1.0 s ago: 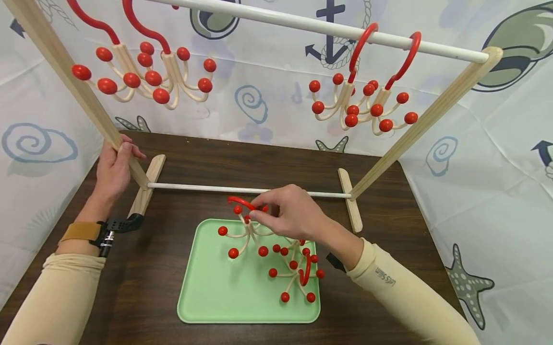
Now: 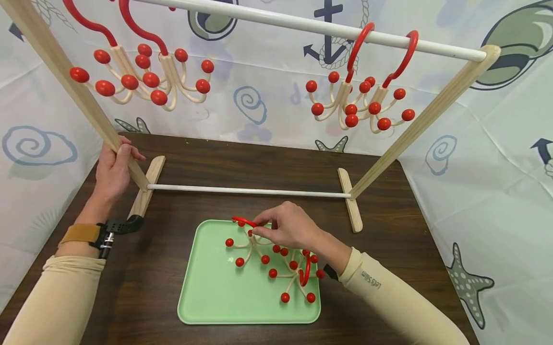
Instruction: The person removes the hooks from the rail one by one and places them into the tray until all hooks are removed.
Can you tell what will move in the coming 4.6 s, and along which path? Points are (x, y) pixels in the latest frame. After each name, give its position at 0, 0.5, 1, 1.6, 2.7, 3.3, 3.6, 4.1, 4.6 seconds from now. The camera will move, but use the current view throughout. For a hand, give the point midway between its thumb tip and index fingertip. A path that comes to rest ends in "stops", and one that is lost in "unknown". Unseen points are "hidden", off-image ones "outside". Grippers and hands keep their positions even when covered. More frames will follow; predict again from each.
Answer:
red and cream multi-prong hook: (379, 94) (379, 94) (379, 94) (379, 94) (379, 94) (381, 95) (382, 96) (393, 90) (407, 91)
right hand: (246, 230) (252, 231) (262, 233) (262, 235) (384, 93) (396, 52) (401, 51) (423, 42) (445, 40)

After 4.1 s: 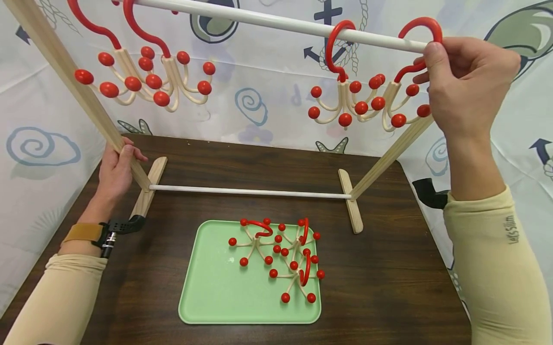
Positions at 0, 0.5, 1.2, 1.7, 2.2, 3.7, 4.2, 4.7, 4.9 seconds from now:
red and cream multi-prong hook: (391, 91) (405, 91) (383, 96) stops
red and cream multi-prong hook: (344, 91) (344, 91) (344, 91) (341, 90) (347, 80) (286, 147) (252, 227) (261, 270) (265, 272)
right hand: (420, 43) (441, 41) (415, 54) (335, 59) (354, 44) (291, 129) (250, 219) (260, 266) (267, 270)

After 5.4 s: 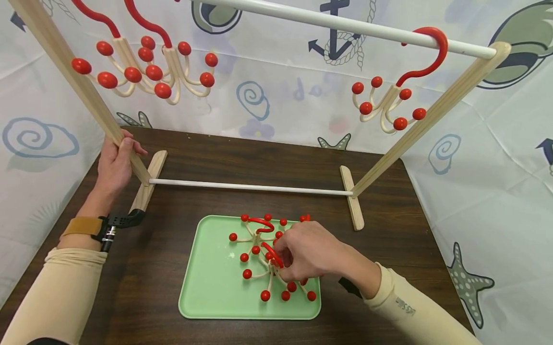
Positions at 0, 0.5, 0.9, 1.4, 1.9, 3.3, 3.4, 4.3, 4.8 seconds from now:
red and cream multi-prong hook: (273, 268) (268, 271) (261, 274) (271, 274) stops
right hand: (278, 270) (269, 270) (265, 276) (281, 275) (285, 280) (283, 258) (287, 249) (411, 75) (435, 60)

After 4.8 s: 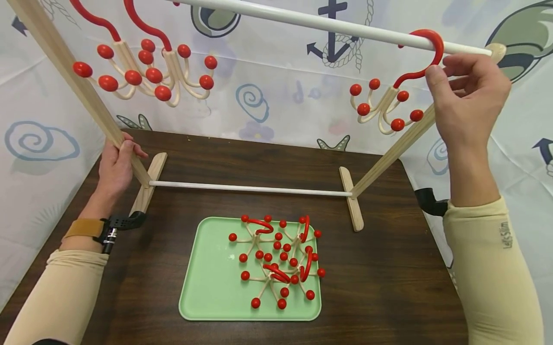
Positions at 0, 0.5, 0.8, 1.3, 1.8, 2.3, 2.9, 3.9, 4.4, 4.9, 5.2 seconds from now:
red and cream multi-prong hook: (390, 95) (389, 92) (388, 91) (392, 88) (394, 87) (372, 112) (280, 185) (230, 222) (223, 239) (223, 245) (225, 245)
right hand: (431, 61) (423, 63) (420, 64) (426, 52) (429, 50) (401, 78) (286, 167) (228, 211) (219, 226) (218, 233) (220, 234)

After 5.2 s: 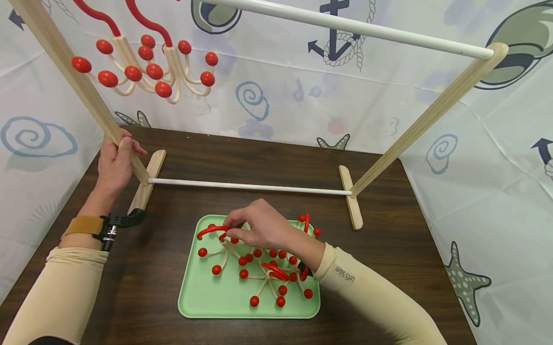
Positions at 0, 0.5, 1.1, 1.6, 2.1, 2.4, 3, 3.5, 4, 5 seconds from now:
red and cream multi-prong hook: (173, 58) (173, 58) (173, 58) (173, 58) (173, 58) (173, 58) (173, 58) (173, 58) (173, 58) (184, 48)
right hand: (220, 232) (229, 225) (233, 227) (234, 225) (238, 216) (241, 193) (231, 127) (175, 59) (141, 28) (151, 11)

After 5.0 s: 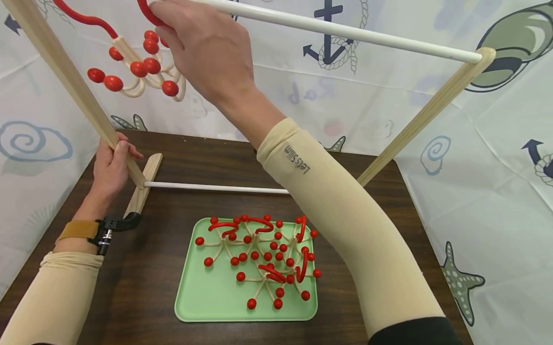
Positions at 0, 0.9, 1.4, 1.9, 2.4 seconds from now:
red and cream multi-prong hook: (182, 53) (210, 64) (216, 67) stops
red and cream multi-prong hook: (125, 49) (125, 49) (125, 49) (152, 58) (141, 46)
right hand: (149, 18) (199, 38) (107, 32) (112, 7) outside

